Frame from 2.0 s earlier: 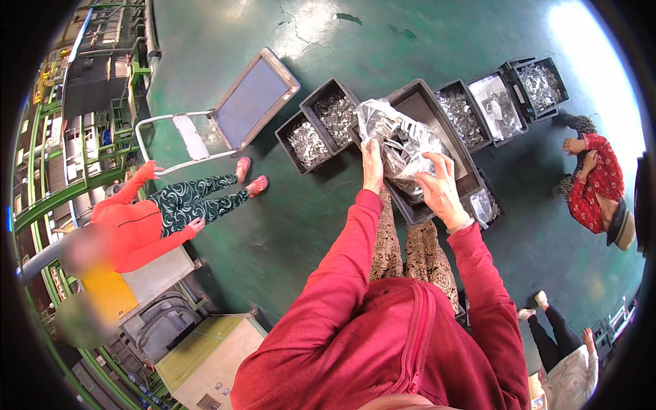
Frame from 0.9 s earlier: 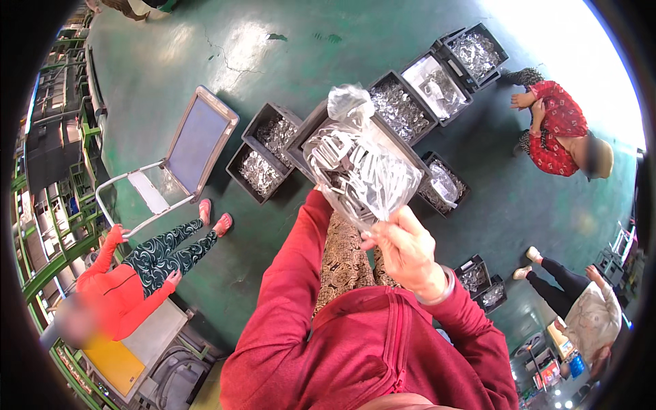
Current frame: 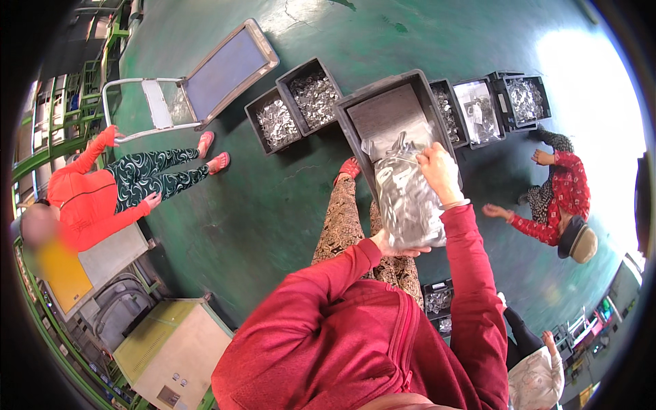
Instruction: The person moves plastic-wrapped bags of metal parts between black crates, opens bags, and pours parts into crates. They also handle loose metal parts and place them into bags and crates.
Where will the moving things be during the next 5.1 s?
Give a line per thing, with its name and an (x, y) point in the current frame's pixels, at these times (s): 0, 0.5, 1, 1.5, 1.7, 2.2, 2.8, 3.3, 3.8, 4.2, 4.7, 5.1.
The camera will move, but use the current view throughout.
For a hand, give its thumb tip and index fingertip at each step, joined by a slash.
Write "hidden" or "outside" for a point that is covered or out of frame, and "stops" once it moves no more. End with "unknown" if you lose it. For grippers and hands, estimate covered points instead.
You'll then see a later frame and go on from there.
clear plastic bag of metal buckles: (408, 200) (414, 187) (408, 180) (421, 207) (419, 211) (415, 220) (399, 206) (425, 236) (441, 245) (468, 268) (465, 284) (431, 262)
left hand: (404, 216)/(425, 229) (380, 238)/(370, 226) (392, 210)/(385, 222) (402, 256)/(403, 251) (408, 261)/(407, 253) (403, 194)/(376, 183) (403, 218)/(390, 175) (440, 249)/(430, 202) (385, 175)/(386, 170) (399, 136)/(412, 138) (379, 133)/(379, 138) (371, 115)/(367, 98)
right hand: (417, 154)/(422, 157) (444, 187)/(456, 174) (453, 200)/(454, 202) (478, 225)/(468, 214) (460, 220)/(454, 212) (439, 198)/(446, 192) (408, 197)/(426, 173) (448, 228)/(445, 204) (470, 232)/(464, 212) (485, 232)/(479, 216) (488, 248)/(481, 236) (456, 274)/(452, 261)

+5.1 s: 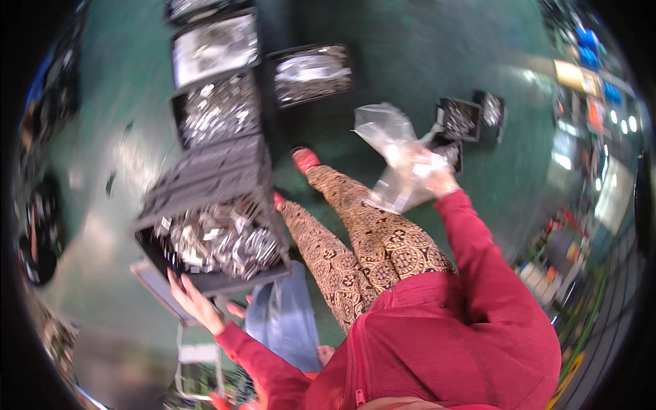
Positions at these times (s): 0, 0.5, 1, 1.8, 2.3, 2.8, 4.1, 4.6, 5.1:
clear plastic bag of metal buckles: (400, 159) (348, 142) stops
flat metal buckle: hidden hidden hidden (216, 247) (217, 243) (229, 244) (227, 230) (219, 238) (220, 244)
left hand: (186, 274)/(172, 268) (242, 243)/(220, 229) (152, 265)/(152, 256) (217, 250)/(206, 247) (227, 253)/(227, 252) (231, 259)/(230, 254) (235, 234)/(228, 243) (224, 235)/(215, 247) (223, 251)/(223, 248)
right hand: (425, 145)/(407, 143) (396, 176)/(393, 180) (303, 223)/(300, 191) (277, 169)/(280, 135) (230, 157)/(225, 135) (229, 158)/(226, 137) stops

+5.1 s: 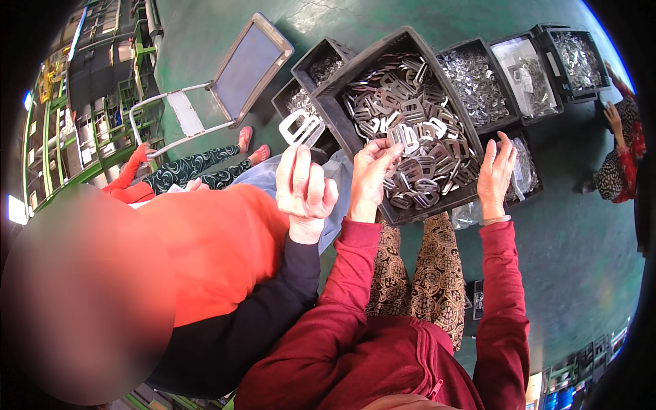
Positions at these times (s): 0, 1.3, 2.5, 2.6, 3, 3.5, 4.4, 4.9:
black plastic crate: (402, 125) (402, 125) (403, 128) (404, 129) (406, 129) (407, 127) (409, 128) (395, 181)
left hand: (398, 145)/(396, 143) (403, 180)/(352, 165) (354, 142)/(373, 131) (364, 169)/(371, 161) (362, 178)/(368, 171) (354, 154)/(350, 152) (361, 154)/(357, 145) (337, 213)/(345, 200)
right hand: (492, 141)/(500, 133) (489, 142)/(495, 131) (488, 141)/(491, 133) (490, 139)/(490, 132) (488, 143)/(488, 132) (453, 115)/(460, 103) (446, 121)/(457, 103) (441, 203)/(454, 163)

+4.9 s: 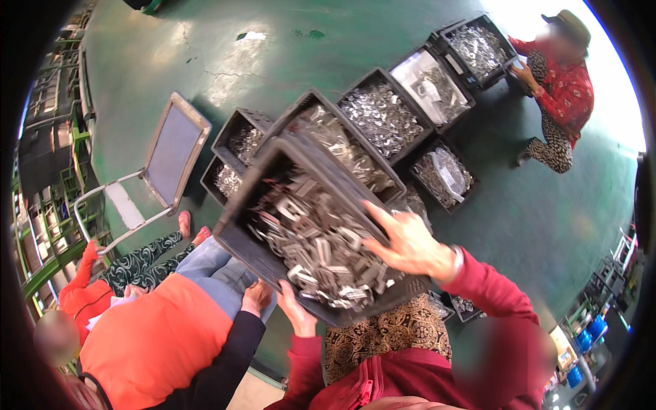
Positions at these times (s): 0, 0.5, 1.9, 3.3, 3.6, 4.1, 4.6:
clear plastic bag of metal buckles: (413, 205) (413, 205) (413, 205) (423, 227) (422, 263) (438, 253) (422, 245)
black plastic crate: (320, 238) (340, 301) (312, 301) (300, 288) stops
clear plastic bag of buckles with white label: (338, 149) (338, 149) (338, 149) (338, 149) (338, 149) (338, 149) (332, 168)
left hand: (278, 281)/(284, 267) (311, 330)/(315, 323) (302, 316)/(302, 311) (328, 314)/(321, 306) (349, 287)/(343, 276) (307, 228)/(302, 218) (304, 165)/(304, 151)
right hand: (367, 244)/(369, 203) (394, 311)/(400, 279) (331, 299)/(327, 279) (424, 230)/(425, 227) (422, 265)/(423, 263) (441, 250)/(440, 246) (438, 252)/(437, 245)

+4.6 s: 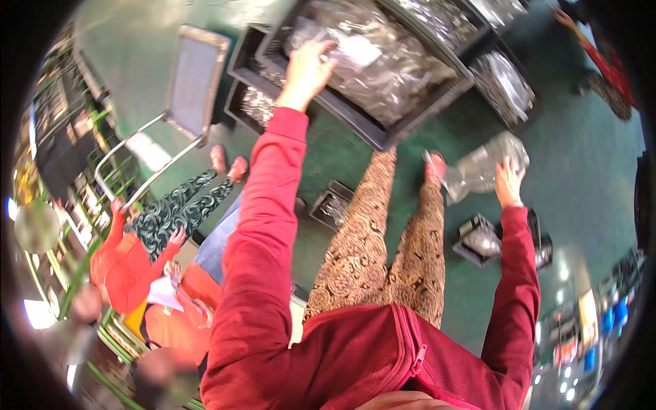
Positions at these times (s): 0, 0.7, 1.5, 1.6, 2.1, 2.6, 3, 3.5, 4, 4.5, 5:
clear plastic bag of metal buckles: (484, 167) (445, 162) (445, 162) (445, 162) (445, 162) (445, 162) (445, 162) (445, 162) (445, 162) (445, 162) hidden
clear plastic bag of buckles with white label: (374, 59) (374, 59) (366, 77) (392, 99) (392, 102) (379, 99) (387, 103) (381, 103) (382, 105) (374, 73) (407, 58)
small bunch of metal buckles: hidden hidden hidden hidden hidden hidden (352, 43) (333, 42) (326, 49) hidden hidden
left hand: (335, 58)/(334, 41) (313, 36)/(301, 36) (370, 140)/(370, 132) (394, 174)/(398, 160) (401, 166)/(396, 155) (310, 61)/(314, 43) (351, 45)/(336, 43) (324, 46)/(328, 38) (310, 50)/(319, 37) (350, 120)/(313, 86) (367, 103)/(330, 87)
right hand: (501, 178)/(500, 168) (475, 77)/(482, 53) (445, 32)/(447, 22) (446, 29)/(447, 15) (431, 96)/(418, 86) (427, 102)/(430, 118) (428, 118)/(442, 122) (428, 124)/(437, 123) (432, 122)/(437, 122) (431, 84)/(430, 77) (436, 87)/(440, 43)

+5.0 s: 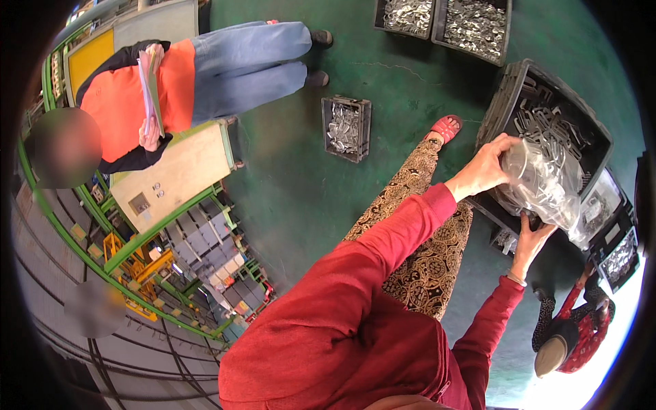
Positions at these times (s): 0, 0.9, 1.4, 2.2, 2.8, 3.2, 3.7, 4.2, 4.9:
clear plastic bag of buckles with white label: (543, 187) (539, 179) (541, 197) (530, 209) (534, 210) (544, 194) (530, 188) (539, 201) (536, 226)
left hand: (516, 187)/(520, 144) (513, 162)/(520, 138) (534, 160)/(530, 127) (514, 123)/(507, 119) (508, 136)/(500, 119) (520, 129)/(507, 109) (471, 223)/(459, 199) (481, 255)/(485, 249) (485, 169)/(483, 169)
right hand: (526, 212)/(556, 211) (521, 213)/(542, 208) (535, 256)/(550, 226) (535, 264)/(531, 237) (518, 293)/(535, 253) (530, 275)/(543, 249) (517, 268)/(524, 245) (526, 276)/(526, 273) (527, 309)/(527, 302)

